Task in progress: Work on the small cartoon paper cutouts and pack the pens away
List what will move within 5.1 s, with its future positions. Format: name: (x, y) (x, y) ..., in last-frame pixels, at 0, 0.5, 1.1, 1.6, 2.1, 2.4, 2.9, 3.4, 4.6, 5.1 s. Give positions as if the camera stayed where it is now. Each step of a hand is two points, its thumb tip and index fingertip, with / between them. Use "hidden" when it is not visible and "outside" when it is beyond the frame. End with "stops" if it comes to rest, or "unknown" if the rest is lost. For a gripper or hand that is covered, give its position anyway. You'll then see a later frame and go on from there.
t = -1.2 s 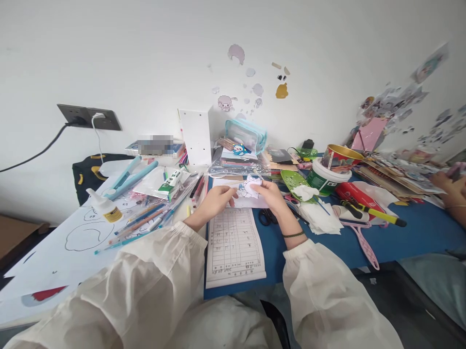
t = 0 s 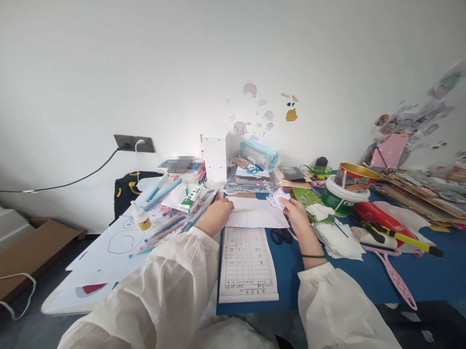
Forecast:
small cartoon paper cutout: (278, 199) (276, 199) (281, 201) (275, 207) (311, 196) (317, 189) (302, 159) (285, 183) (287, 191) (276, 189)
white paper sheet: (255, 212) (257, 218) (259, 219) (258, 218) (287, 205) (295, 200) (284, 176) (256, 191) (257, 196) (256, 202)
left hand: (228, 208)/(231, 211) (239, 227)/(238, 220) (234, 222)/(237, 223) (232, 215)/(236, 216) (220, 202)/(221, 204) (227, 208)/(225, 208) (242, 199)/(245, 204) (240, 201)/(240, 194) (241, 201)/(240, 191) (242, 205)/(240, 195)
right hand: (278, 198)/(278, 197) (277, 199)/(276, 199) (281, 199)/(281, 199) (276, 208)/(277, 208) (311, 196)/(313, 194) (319, 187)/(321, 185) (301, 159)/(301, 156) (286, 181)/(287, 180) (289, 191)/(289, 187) (277, 187)/(278, 185)

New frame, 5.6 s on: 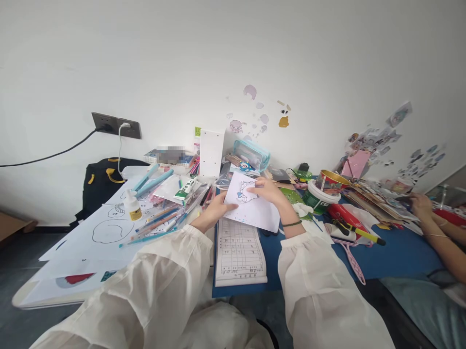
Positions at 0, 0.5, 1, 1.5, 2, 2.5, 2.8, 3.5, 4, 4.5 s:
small cartoon paper cutout: (255, 192) (239, 196) (234, 201) (234, 199) (231, 204) (229, 201) (229, 200) (228, 196) (240, 200) (240, 200)
white paper sheet: (252, 203) (248, 207) (242, 209) (244, 211) (243, 213) (242, 210) (243, 208) (237, 204) (243, 206) (243, 212)
left hand: (240, 207)/(239, 194) (237, 197)/(238, 197) (235, 200)/(233, 199) (233, 201)/(231, 200) (232, 199)/(229, 201) (231, 198)/(227, 199) (231, 199)/(227, 197) (230, 196)/(223, 194) (224, 191)/(219, 189) (220, 190)/(219, 190)

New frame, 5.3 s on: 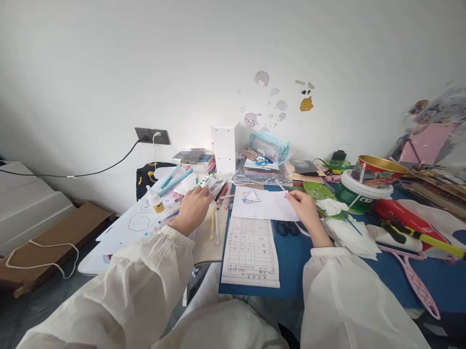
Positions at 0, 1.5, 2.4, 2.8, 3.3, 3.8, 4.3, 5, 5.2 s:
bunch of pastel pens: (224, 192) (223, 198) (220, 198) (221, 199) (227, 180) (245, 206) (276, 200) (273, 199) (253, 195)
pale yellow pen: (213, 223) hidden (201, 215) (200, 215) (193, 215) (212, 209) (272, 200) (272, 197) (247, 193)
left hand: (207, 201)/(213, 203) (212, 229)/(212, 226) (200, 227)/(202, 224) (199, 225)/(201, 222) (196, 219)/(197, 217) (215, 211)/(213, 211) (230, 203)/(234, 200) (212, 192)/(216, 194) (214, 184)/(219, 186)
right hand: (286, 195)/(286, 201) (232, 193)/(229, 198) (229, 194)/(223, 196) (227, 196)/(225, 198) (227, 183)/(226, 185) (234, 214)/(239, 205) (263, 193)/(266, 204) (262, 194)/(262, 198) (237, 202)/(241, 198)

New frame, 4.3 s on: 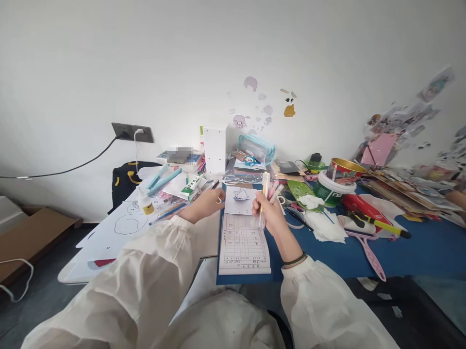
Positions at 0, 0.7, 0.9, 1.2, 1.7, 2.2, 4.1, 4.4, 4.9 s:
white paper sheet: (244, 201) (244, 201) (244, 201) (244, 201) (254, 195) (252, 188) (251, 198) stops
bunch of pastel pens: (268, 197) (266, 196) (248, 193) (258, 188) (263, 211) (241, 201) (303, 226) stops
pale yellow pen: (264, 197) (264, 194) (242, 191) hidden hidden hidden hidden hidden hidden
dark pink pen: hidden (212, 195) (219, 192) (237, 184) hidden hidden hidden hidden hidden
left hand: (224, 202)/(226, 199) (207, 191)/(210, 193) (212, 183)/(216, 185) (232, 188)/(233, 177) (230, 196)/(231, 200) (231, 191)/(232, 195) (178, 211)/(172, 217) (184, 216)/(180, 214) (170, 218)/(175, 216)
right hand: (256, 191)/(258, 201) (255, 192)/(255, 195) (232, 200)/(236, 196) (245, 190)/(248, 194) (270, 216)/(262, 210) (249, 202)/(248, 202) (288, 218)/(292, 225) stops

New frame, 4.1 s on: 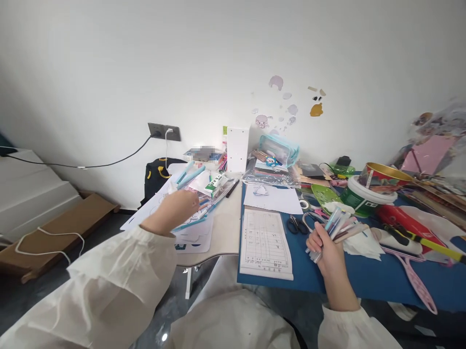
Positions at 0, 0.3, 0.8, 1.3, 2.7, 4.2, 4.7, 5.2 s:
bunch of pastel pens: (331, 233) (334, 232) (332, 230) (251, 203) (283, 211) (260, 215) (294, 197) (299, 202)
left hand: (203, 205)/(197, 210) (208, 210)/(203, 208) (195, 210)/(199, 209) unknown
right hand: (313, 222)/(317, 230) (314, 223)/(317, 229) (311, 223)/(314, 228) (259, 207)/(254, 198) (266, 211)/(270, 215) (273, 208)/(262, 199) (279, 199)/(276, 201) (288, 196)/(286, 197)

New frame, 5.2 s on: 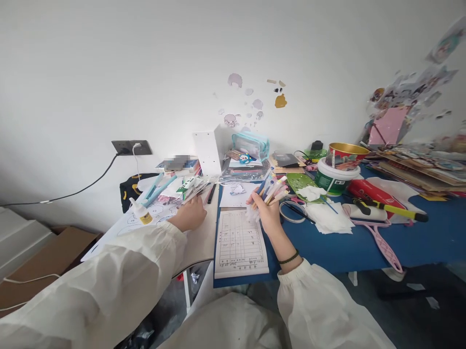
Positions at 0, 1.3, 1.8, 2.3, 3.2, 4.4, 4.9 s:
bunch of pastel pens: (266, 196) (266, 195) (266, 197) (264, 200) (260, 203) (265, 199) (283, 206)
light blue pen: (159, 252) (159, 252) (159, 252) (159, 252) (159, 252) (250, 200) (275, 206)
left hand: (203, 209)/(203, 202) (215, 197)/(213, 192) (216, 204)/(215, 198) unknown
right hand: (253, 192)/(253, 193) (253, 198)/(251, 200) (252, 199)/(251, 202) (249, 197)/(250, 195) (241, 205)/(245, 202) (251, 198)/(257, 193) (278, 194)/(279, 199)

